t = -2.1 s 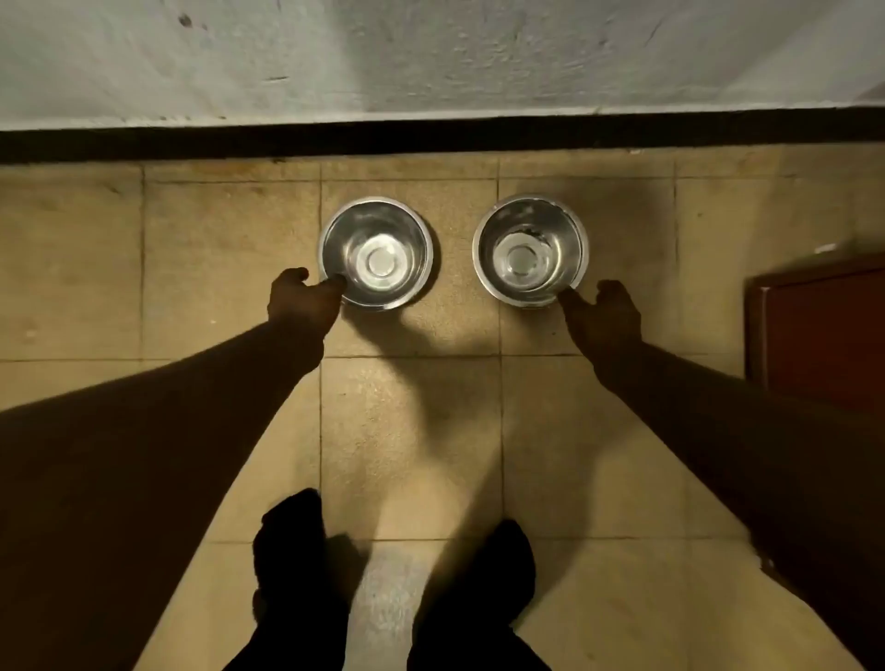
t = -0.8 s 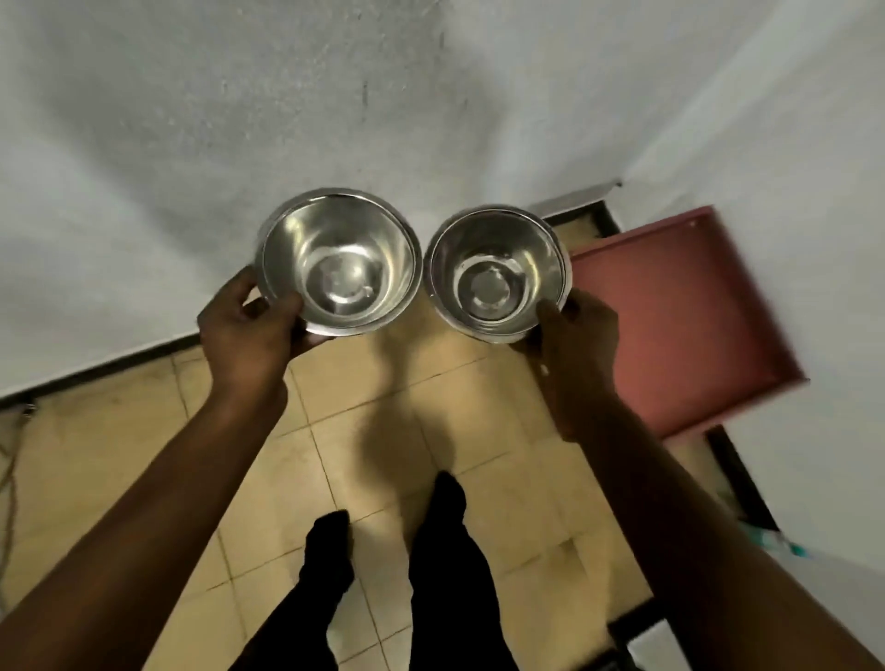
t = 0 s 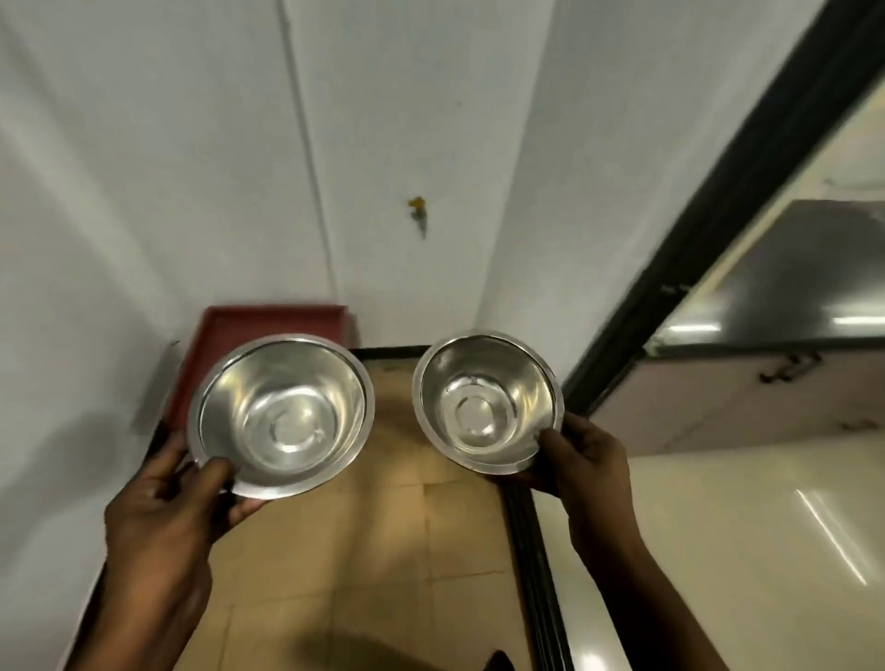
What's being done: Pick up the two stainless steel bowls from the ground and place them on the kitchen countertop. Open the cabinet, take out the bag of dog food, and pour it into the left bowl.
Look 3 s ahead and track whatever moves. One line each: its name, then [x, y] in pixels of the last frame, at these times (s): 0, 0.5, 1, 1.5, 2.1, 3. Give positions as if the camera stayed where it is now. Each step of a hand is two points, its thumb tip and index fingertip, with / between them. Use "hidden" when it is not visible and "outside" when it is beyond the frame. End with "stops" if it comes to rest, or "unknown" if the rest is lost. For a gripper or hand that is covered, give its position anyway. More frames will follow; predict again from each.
stainless steel bowl: [282, 415] [713, 395] outside outside [849, 266] [830, 274]
stainless steel bowl: [487, 403] outside outside outside outside outside
left hand: [256, 462]/[253, 415] [676, 413]/[672, 374] [876, 367]/[876, 331] outside/[882, 270] [850, 279]/[825, 268] [819, 262]/[783, 256]
right hand: [558, 440]/[542, 428] outside outside outside outside outside

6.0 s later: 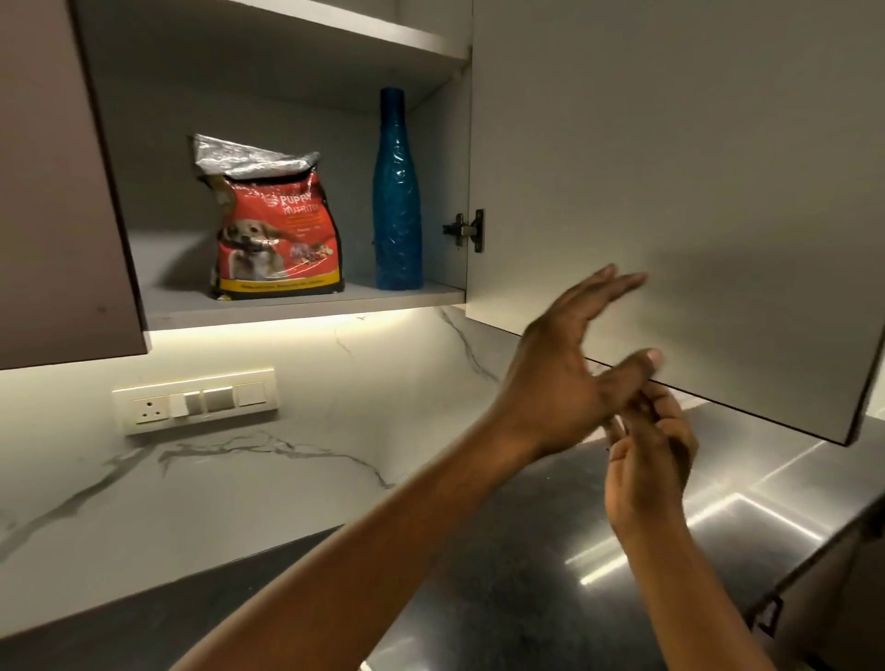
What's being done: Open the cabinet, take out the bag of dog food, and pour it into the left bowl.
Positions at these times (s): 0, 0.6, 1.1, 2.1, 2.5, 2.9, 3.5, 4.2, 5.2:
cabinet door with instruction sheet: [678, 194] [511, 158] stops
red bag of dog food: [274, 224] [274, 224] [267, 222] [223, 357] [208, 570] [219, 670] outside outside outside
left hand: [636, 346]/[619, 267] [275, 265]/[234, 219] [261, 231]/[203, 214] [217, 413]/[194, 372] [215, 624]/[185, 601] outside outside outside outside
right hand: [600, 398]/[606, 384] [329, 290]/[358, 264] [285, 270]/[299, 232] [261, 439]/[263, 380] [246, 625]/[251, 557] outside/[267, 621] outside/[278, 644] outside/[258, 653] outside/[251, 651]

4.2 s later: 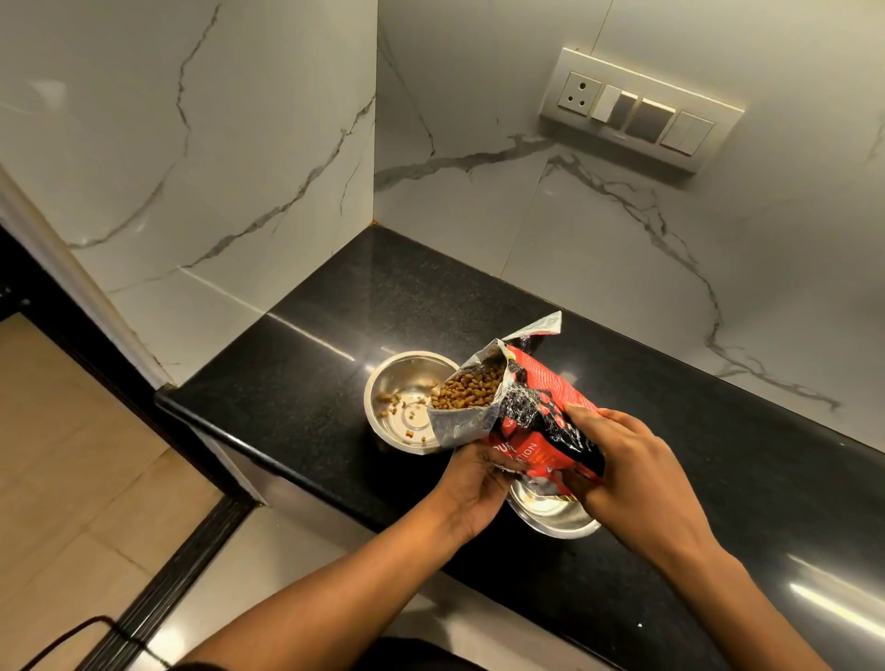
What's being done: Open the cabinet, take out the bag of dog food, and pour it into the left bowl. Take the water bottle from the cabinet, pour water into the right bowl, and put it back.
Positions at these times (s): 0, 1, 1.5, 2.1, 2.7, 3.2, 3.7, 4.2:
red bag of dog food: [519, 411] [519, 410] [520, 411] [536, 416] [633, 372] outside hidden outside
left hand: [527, 471]/[533, 429] [532, 477]/[533, 437] [529, 481]/[535, 441] [530, 477]/[534, 432] [576, 418]/[599, 362] outside unknown
right hand: [564, 486]/[568, 403] [570, 479]/[568, 399] [575, 484]/[570, 401] [569, 496]/[591, 424] [573, 456]/[625, 402] [850, 301]/outside outside outside

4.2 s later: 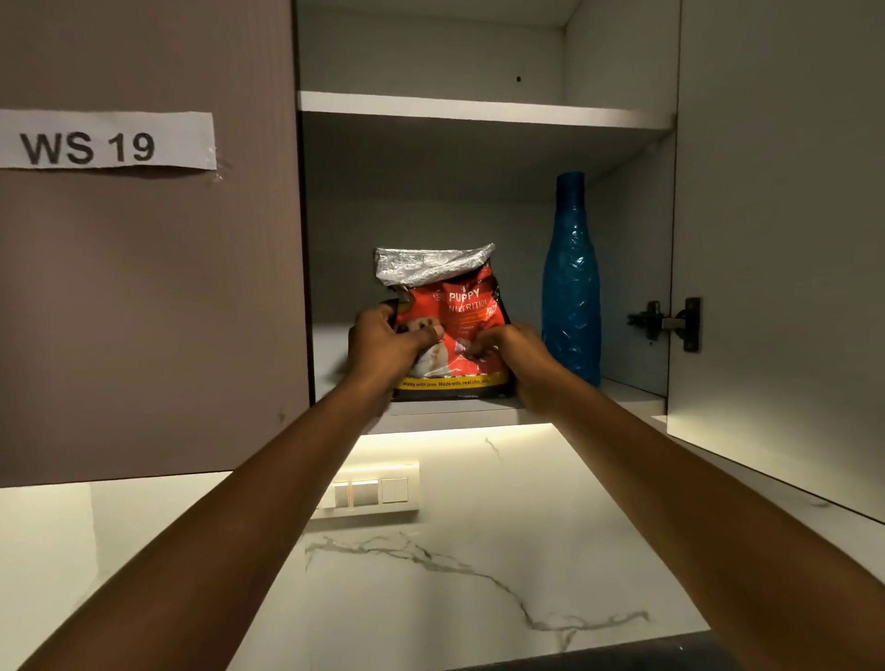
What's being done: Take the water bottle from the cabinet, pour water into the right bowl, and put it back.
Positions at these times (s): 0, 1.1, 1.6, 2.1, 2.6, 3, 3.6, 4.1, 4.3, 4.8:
blue water bottle: [571, 288] [586, 277] [557, 591] outside outside outside outside outside outside outside
left hand: [443, 332]/[423, 318] [520, 319]/[492, 289] [542, 607]/[521, 547] outside outside outside outside outside outside outside
right hand: [472, 358]/[471, 337] [553, 326]/[601, 296] outside/[575, 640] outside outside outside outside outside outside outside

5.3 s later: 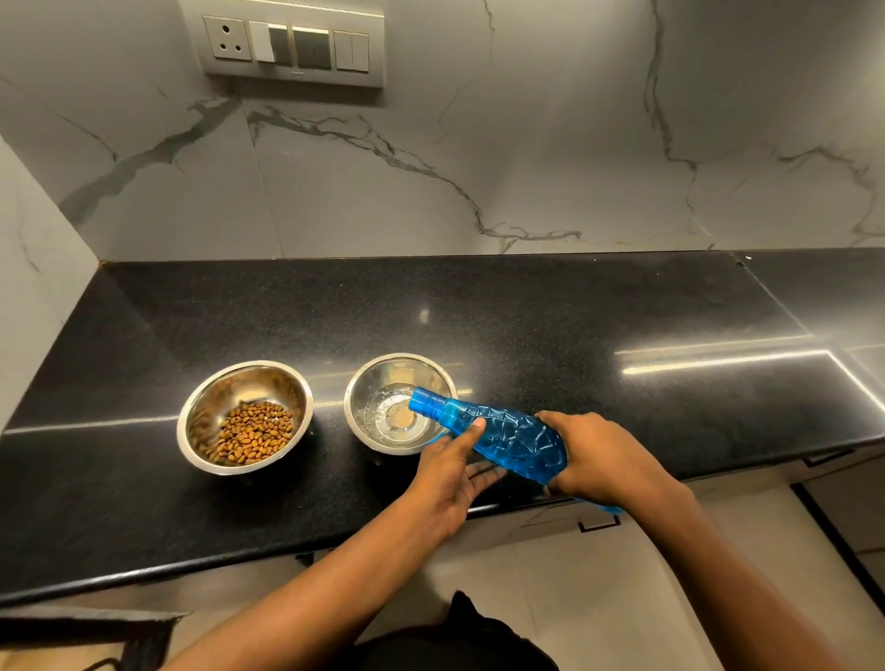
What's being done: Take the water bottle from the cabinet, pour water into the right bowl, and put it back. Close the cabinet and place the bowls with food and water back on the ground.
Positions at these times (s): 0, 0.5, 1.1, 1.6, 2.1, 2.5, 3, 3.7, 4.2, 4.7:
blue water bottle: [509, 440] [506, 440] [492, 332] outside outside outside outside hidden hidden hidden
left hand: [486, 427]/[488, 427] [482, 416]/[477, 416] [489, 287]/[464, 269] outside outside outside outside unknown
right hand: [545, 482]/[533, 430] [532, 495]/[520, 421] [487, 391]/[503, 317] [578, 4]/outside outside outside outside unknown

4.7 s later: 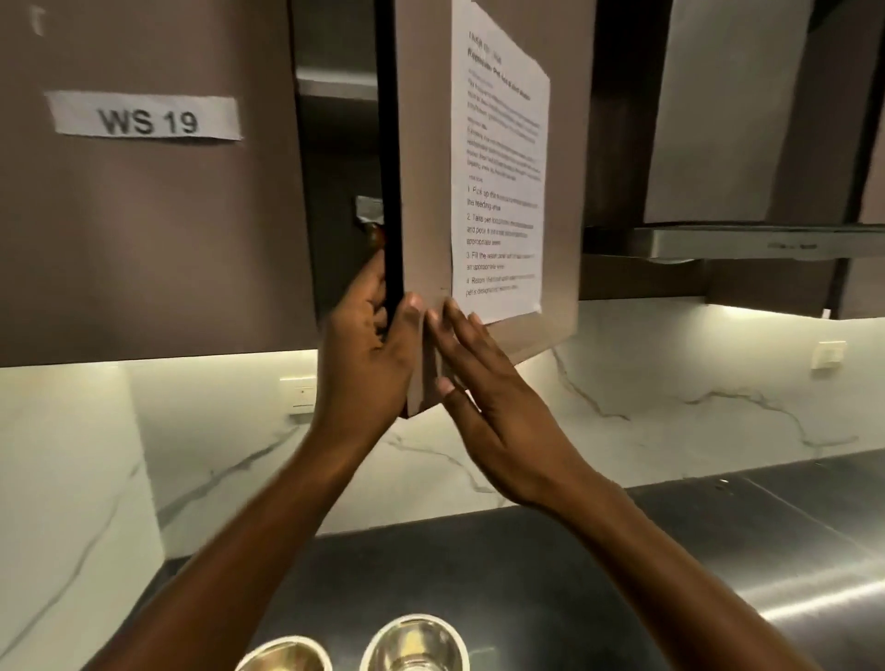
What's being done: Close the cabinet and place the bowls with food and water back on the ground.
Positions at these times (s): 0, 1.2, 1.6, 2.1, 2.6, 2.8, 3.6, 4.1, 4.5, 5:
stainless steel bowl: [283, 657] [283, 657] [283, 657] [283, 657] outside outside outside hidden hidden hidden
stainless steel bowl: [415, 649] [415, 649] [415, 649] [415, 649] outside [397, 667] outside outside hidden hidden
cabinet door with instruction sheet: [487, 187] [424, 216] [417, 305] hidden hidden hidden hidden hidden hidden hidden
left hand: [409, 295]/[388, 242] [319, 307]/[308, 260] [291, 437]/[296, 400] outside outside outside outside unknown
right hand: [428, 376]/[425, 310] [337, 337]/[339, 293] [348, 414]/[358, 374] [432, 652]/[444, 630] [453, 669]/[443, 664] [437, 658]/[425, 659] outside outside outside unknown

